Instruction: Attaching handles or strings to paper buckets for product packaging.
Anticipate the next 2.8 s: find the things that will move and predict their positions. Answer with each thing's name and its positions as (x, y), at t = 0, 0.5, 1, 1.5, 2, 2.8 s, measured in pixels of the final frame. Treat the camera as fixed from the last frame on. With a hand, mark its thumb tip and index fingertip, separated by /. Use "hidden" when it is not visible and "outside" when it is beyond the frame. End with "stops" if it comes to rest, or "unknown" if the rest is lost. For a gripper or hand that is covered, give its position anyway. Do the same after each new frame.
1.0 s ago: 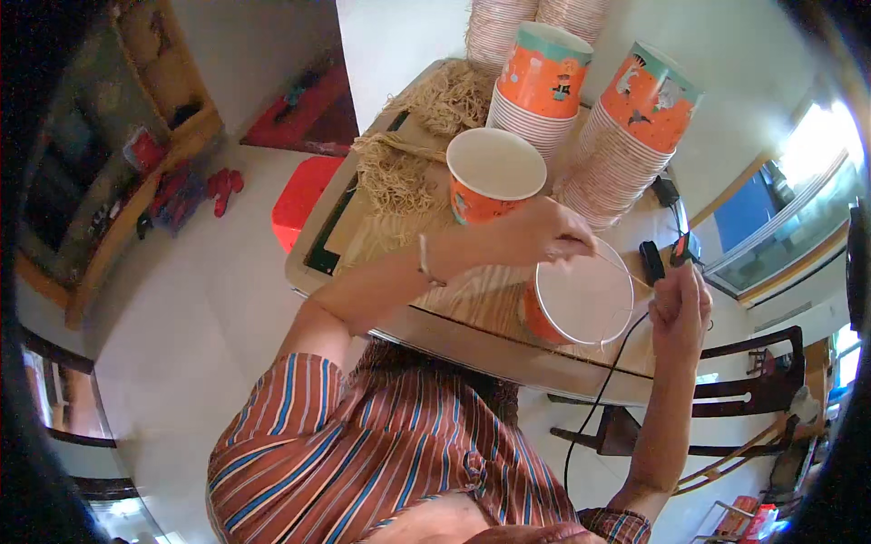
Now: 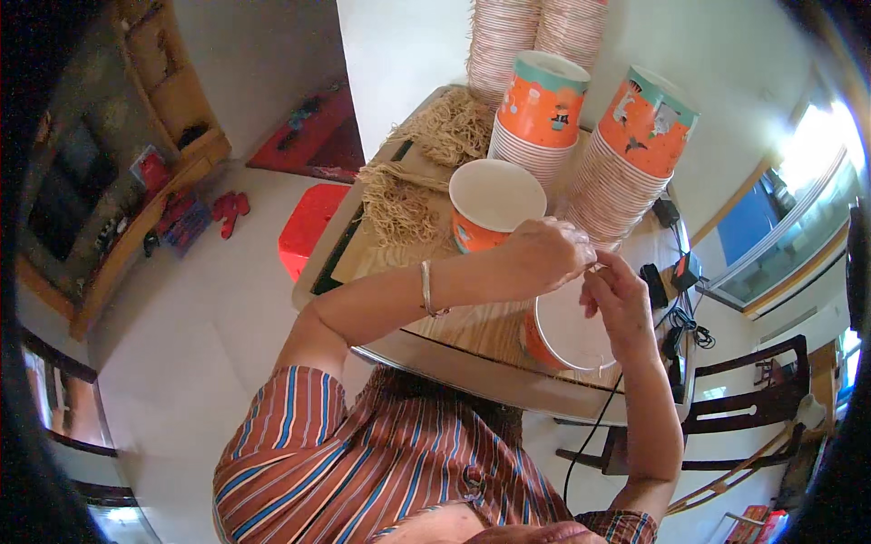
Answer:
orange printed paper bucket: (572, 321) (569, 320) (564, 329) (570, 319) (572, 352) (568, 356)
thin twine handle string: (595, 265) (584, 280) (579, 283) (588, 299) (589, 317) (580, 306)
left hand: (578, 266)/(579, 258) (566, 270)/(565, 262) (569, 285)/(571, 277) (564, 274)/(564, 258) (539, 311)/(528, 302) (585, 297)/(564, 301)
right hand: (589, 277)/(589, 254) (595, 307)/(600, 289) (578, 289)/(581, 279) (591, 296)/(591, 300) (599, 300)/(596, 305) (581, 310)/(581, 308)

